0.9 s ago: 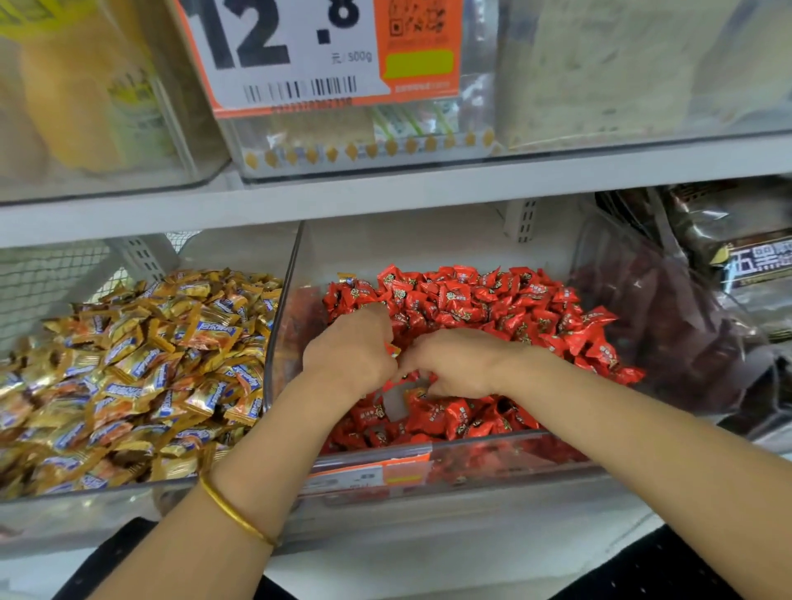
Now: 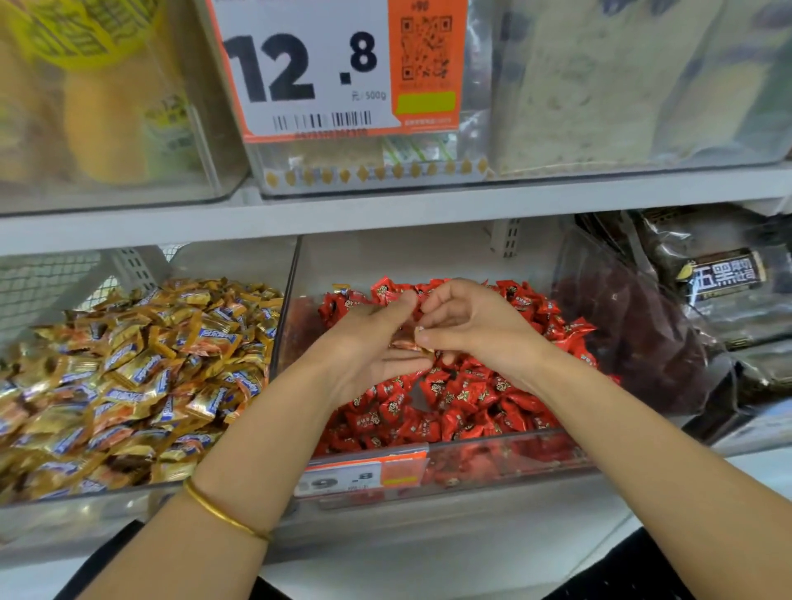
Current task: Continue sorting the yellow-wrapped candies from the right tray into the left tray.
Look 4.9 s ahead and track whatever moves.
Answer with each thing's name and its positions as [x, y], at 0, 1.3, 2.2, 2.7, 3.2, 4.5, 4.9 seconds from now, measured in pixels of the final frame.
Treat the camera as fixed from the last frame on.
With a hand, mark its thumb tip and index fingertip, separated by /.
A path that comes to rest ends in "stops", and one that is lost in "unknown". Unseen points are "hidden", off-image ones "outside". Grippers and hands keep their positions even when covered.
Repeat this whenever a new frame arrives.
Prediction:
yellow-wrapped candy: [407, 346] [338, 298] [374, 361] [373, 344] hidden hidden hidden
yellow-wrapped candy: [343, 291] hidden [356, 311] [335, 315] hidden hidden hidden
pile of red-wrapped candies: [460, 386] [460, 386] [460, 386] [460, 386] [460, 386] [429, 371] [484, 356]
left hand: [419, 301]/[429, 323] [323, 303]/[341, 278] [370, 368]/[373, 339] [377, 307]/[388, 301] [226, 281]/[206, 239] [334, 296]/[358, 270] [476, 429]/[511, 379]
right hand: [411, 340]/[418, 313] [432, 292]/[381, 308] [356, 323]/[346, 306] [381, 334]/[360, 304] [400, 315]/[385, 298] [402, 320]/[393, 291] [488, 295]/[475, 273]

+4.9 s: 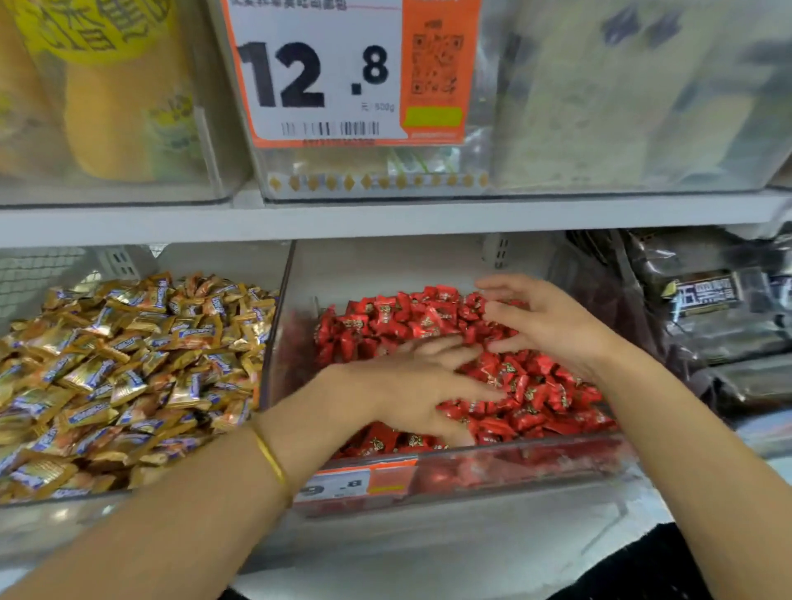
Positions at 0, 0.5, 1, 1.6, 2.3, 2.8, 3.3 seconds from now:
pile of red-wrapped candies: [476, 365] [490, 365] [474, 376] [469, 373] [446, 376] [446, 377] [422, 391]
left hand: [466, 437]/[502, 388] [465, 458]/[507, 384] [450, 358]/[460, 318] [472, 343]/[468, 316] [452, 342]/[453, 324] [427, 343]/[397, 316] [324, 295]/[331, 287]
right hand: [482, 305]/[470, 282] [520, 306]/[504, 290] [533, 325]/[507, 306] [538, 308]/[503, 301] [462, 419]/[440, 369] [462, 388]/[447, 333] [429, 326]/[392, 306]

